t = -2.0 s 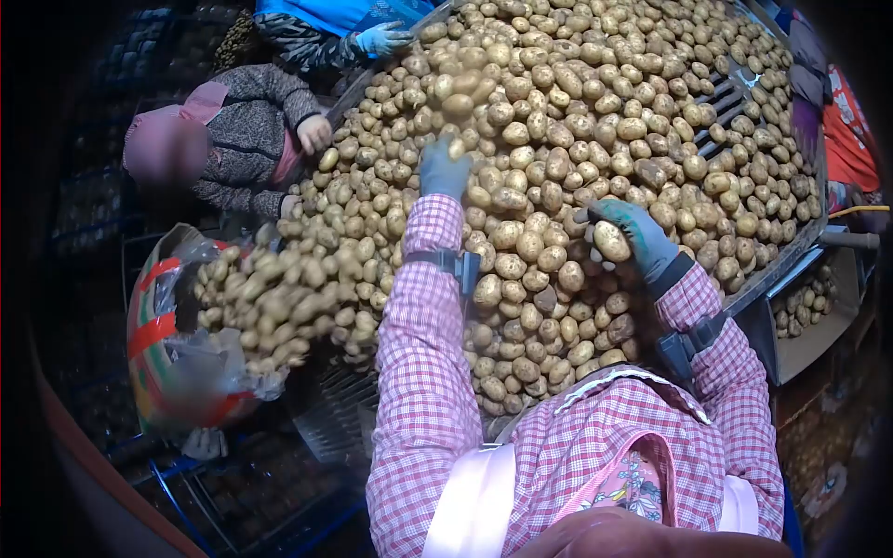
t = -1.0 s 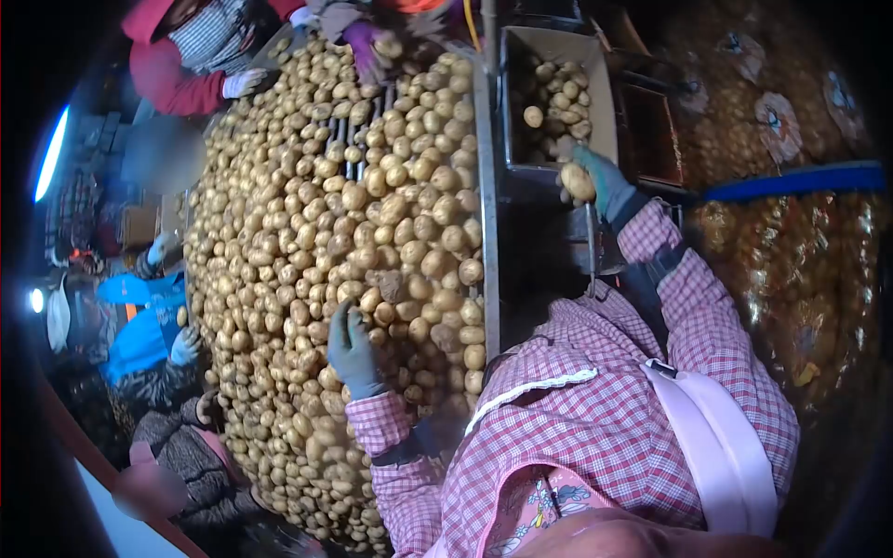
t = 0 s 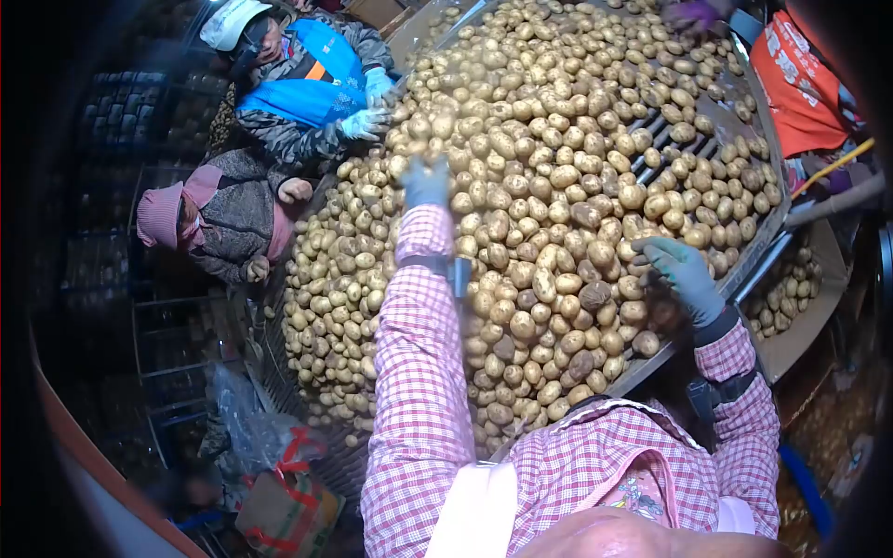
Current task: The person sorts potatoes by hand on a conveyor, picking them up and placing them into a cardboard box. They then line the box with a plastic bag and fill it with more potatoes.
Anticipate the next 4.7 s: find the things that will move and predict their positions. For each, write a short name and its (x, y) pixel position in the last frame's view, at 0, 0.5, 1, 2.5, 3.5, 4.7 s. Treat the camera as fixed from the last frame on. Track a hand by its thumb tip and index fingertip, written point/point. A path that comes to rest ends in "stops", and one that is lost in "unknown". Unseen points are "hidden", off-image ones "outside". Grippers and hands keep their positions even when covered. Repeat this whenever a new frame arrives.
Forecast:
handful of yellow potatoes: hidden hidden (535, 172) (582, 248) (783, 338) hidden
left hand: (448, 154)/(419, 158) (483, 122)/(474, 111) (489, 130)/(479, 120) (564, 213)/(584, 210) (767, 308)/(759, 334) (605, 225)/(600, 211)
right hand: (649, 252)/(638, 246) (603, 197)/(591, 194) (542, 173)/(533, 153) (592, 227)/(579, 233) (810, 339)/(799, 324) (618, 187)/(617, 182)

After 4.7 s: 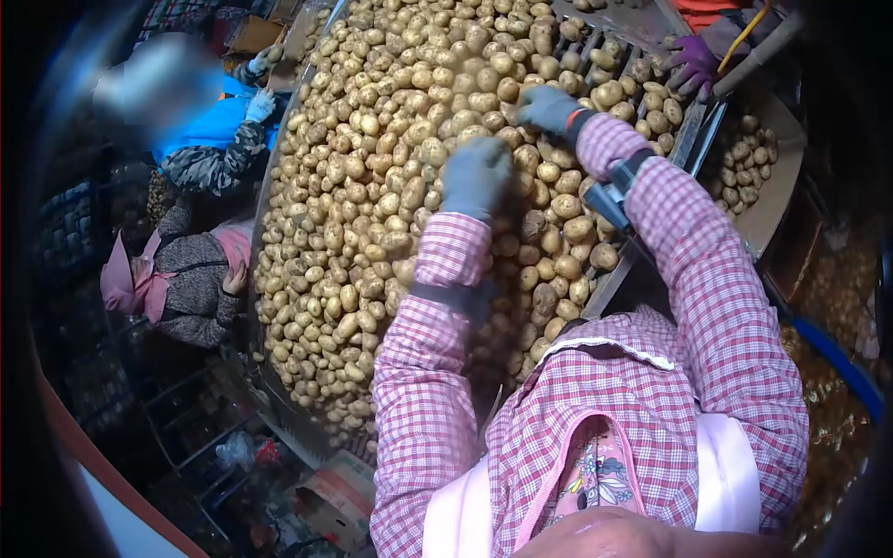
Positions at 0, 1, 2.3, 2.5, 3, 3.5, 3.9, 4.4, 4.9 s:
handful of brownish potatoes: hidden hidden hidden hidden (534, 152) (550, 258) (502, 283) (492, 298) (483, 312)
left hand: (509, 155)/(501, 144) (464, 226)/(487, 193) (460, 248)/(442, 234) (475, 257)/(447, 244) (453, 273)/(437, 256) (428, 290)/(401, 280) (425, 344)/(411, 330) (394, 341)/(387, 329) (437, 296)/(417, 282)
right hand: (515, 114)/(515, 109) (569, 184)/(547, 177) (596, 201)/(587, 198) (573, 146)/(568, 129) (524, 136)/(522, 145) (529, 248)/(514, 244) (477, 280)/(465, 275) (423, 292)/(417, 283) (461, 309)/(455, 299)

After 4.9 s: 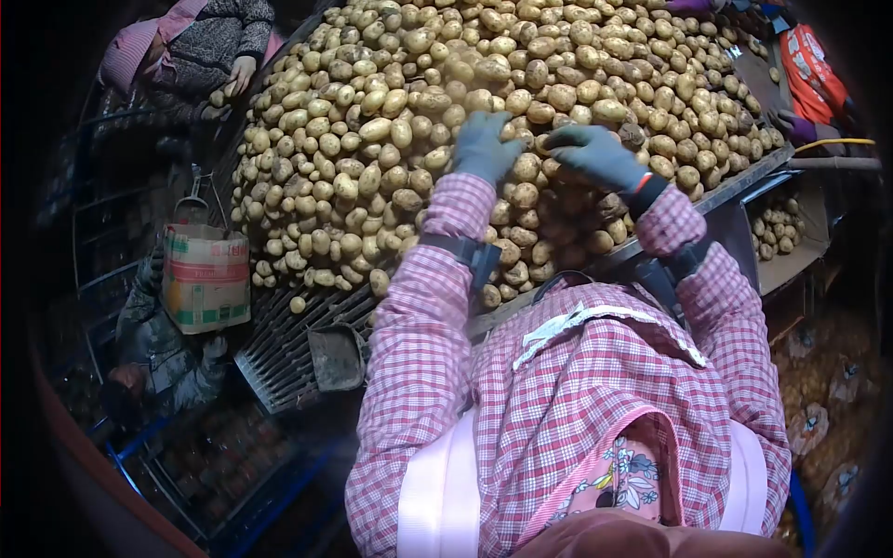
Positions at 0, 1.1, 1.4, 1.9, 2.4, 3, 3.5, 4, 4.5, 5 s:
handful of brownish potatoes: (572, 170) (715, 209) (788, 248) hidden hidden hidden hidden hidden hidden hidden
round dirt-patched potato: hidden hidden hidden (508, 200) (508, 200) (514, 205) (536, 204) (572, 210) (584, 212) (723, 271)
left hand: (513, 139)/(501, 116) (715, 195)/(715, 171) (787, 239)/(789, 221) (481, 205)/(481, 199) (458, 202)/(460, 188) (501, 209)/(506, 193) (529, 219)/(536, 198) (597, 225)/(607, 209) (614, 226)/(632, 214) (646, 238)/(657, 218)
right hand: (556, 153)/(547, 144) (726, 212)/(713, 190) (809, 243)/(799, 229) (642, 125)/(621, 119) (530, 197)/(511, 198) (537, 226)/(522, 209) (554, 222)/(542, 196) (610, 221)/(596, 205) (644, 226)/(623, 208) (758, 298)/(755, 275)

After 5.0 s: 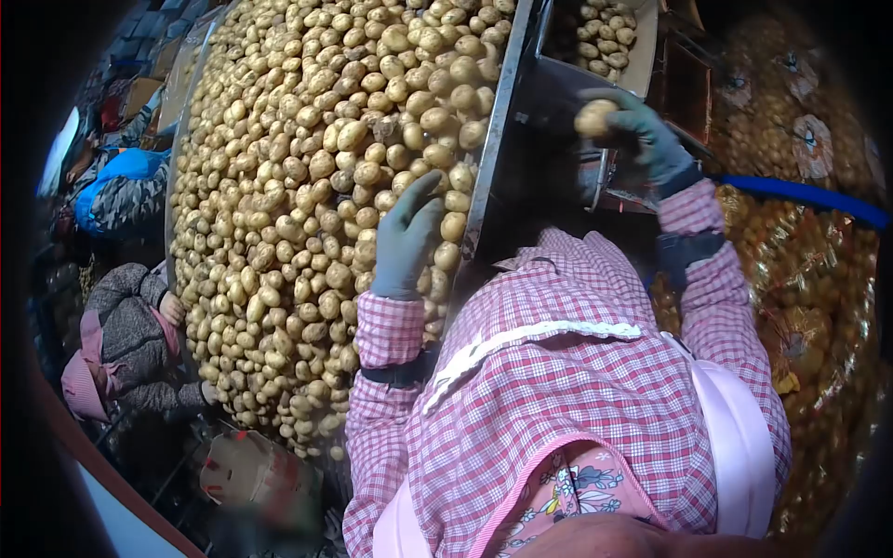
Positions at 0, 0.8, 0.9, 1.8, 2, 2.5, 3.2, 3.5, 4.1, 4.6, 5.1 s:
small yellow potato: hidden hidden hidden (318, 282) (354, 260) (573, 38) hidden hidden hidden hidden hidden
large yellow potato: hidden hidden hidden (271, 290) (336, 257) (561, 20) hidden hidden hidden hidden hidden
oval yellow potato: hidden hidden hidden hidden hidden hidden hidden hidden (283, 172) (283, 187) (556, 43)
pale yellow potato: hidden hidden hidden hidden hidden hidden hidden hidden (207, 141) (255, 178) (533, 24)
left hand: (438, 204)/(437, 176) (284, 340)/(268, 338) (286, 341)/(266, 340) (258, 301)/(274, 287) (321, 265)/(324, 256) (390, 220)/(392, 209) (242, 270)/(241, 274) (221, 219)/(212, 217) (212, 140)/(196, 146) (241, 189)/(251, 172) (253, 271)/(253, 262)
right hand: (608, 115)/(588, 99) (342, 236)/(345, 244) (319, 274)/(325, 282) (284, 262)/(294, 284) (311, 243)/(323, 261) (581, 11)/(565, 8) (288, 214)/(290, 221) (258, 209)/(265, 221) (262, 168)/(268, 181) (258, 171)/(257, 181) (541, 7)/(533, 11)

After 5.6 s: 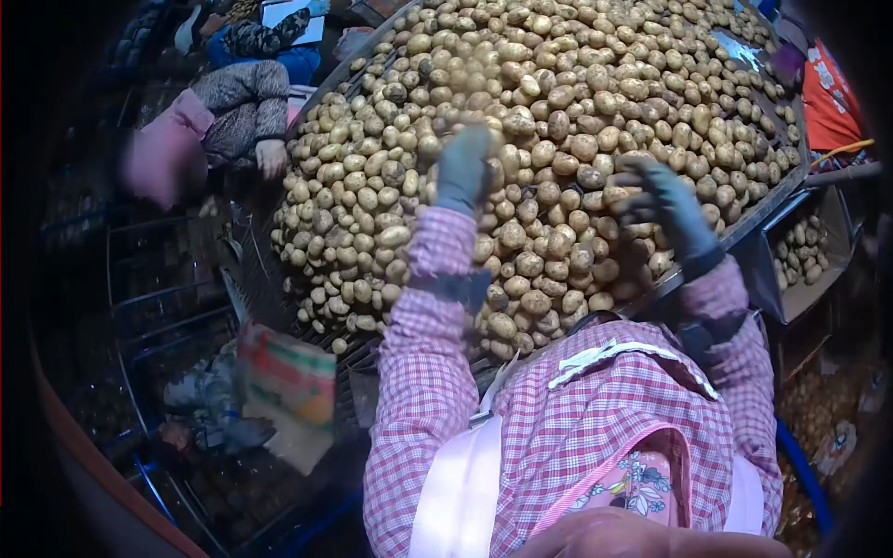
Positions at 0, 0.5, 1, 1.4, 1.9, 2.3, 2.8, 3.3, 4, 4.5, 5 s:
round blemished potato: hidden (587, 247) (613, 258) (704, 295) hidden hidden hidden hidden hidden hidden hidden
oblong yellow potato: hidden hidden (591, 227) (703, 257) hidden hidden hidden hidden hidden hidden hidden
left hand: (497, 149)/(496, 142) (520, 165)/(503, 152) (582, 197)/(594, 192) (583, 206)/(598, 206) (568, 240)/(569, 235) (433, 283)/(429, 273) (438, 241)/(418, 230) (417, 251)/(384, 238) (463, 273)/(418, 237) (462, 290)/(421, 257) (486, 297)/(471, 268)
right hand: (650, 169)/(629, 163) (575, 234)/(560, 222) (605, 204)/(582, 212) (722, 253)/(700, 245) (839, 297)/(840, 287) (569, 228)/(555, 224) (510, 276)/(501, 280) (523, 274)/(514, 276) (523, 271)/(513, 272) (521, 274)/(512, 274) (496, 271)/(485, 279)

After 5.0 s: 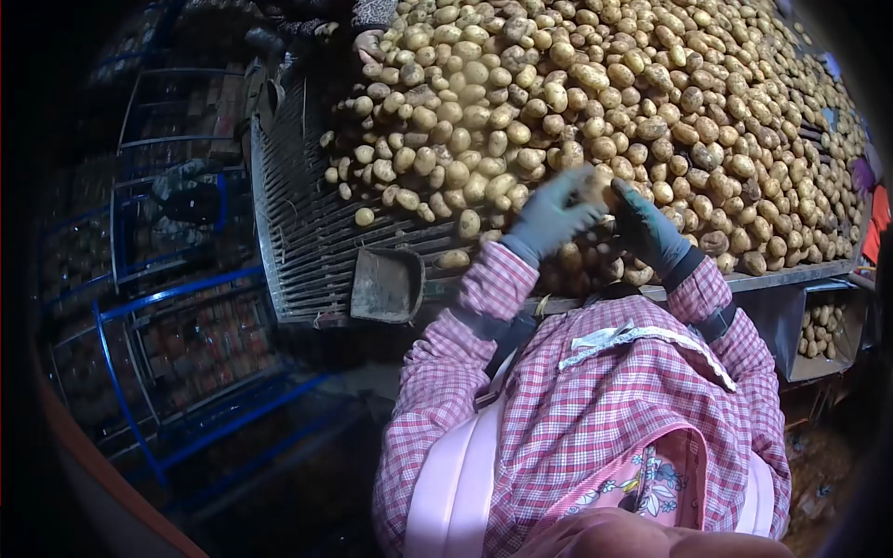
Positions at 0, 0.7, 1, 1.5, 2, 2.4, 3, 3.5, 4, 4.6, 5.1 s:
brownish potato: (597, 188) (631, 246) (644, 257) (758, 353) hidden hidden hidden hidden hidden hidden hidden
knobbly pale potato: hidden (482, 186) (622, 215) (771, 321) (799, 420) hidden hidden hidden hidden hidden hidden
small round potato: hidden hidden hidden hidden hidden hidden hidden hidden hidden (591, 235) (582, 251)
left hand: (593, 207)/(584, 174) (492, 194)/(483, 173) (619, 247)/(620, 194) (732, 323)/(758, 280) (714, 342)/(723, 318) (550, 205)/(549, 196) (463, 145)/(447, 131) (461, 123)/(451, 106) (468, 144)/(460, 125) (445, 108)/(438, 96) (444, 100)/(445, 90)
right hand: (616, 187)/(591, 192) (621, 239)/(602, 222) (637, 224)/(624, 228) (776, 330)/(771, 312) (821, 420)/(827, 411) (755, 268)/(739, 254) (596, 213)/(581, 209) (586, 210)/(573, 205) (577, 211)/(565, 207) (585, 216)/(572, 223) (567, 216)/(555, 205)

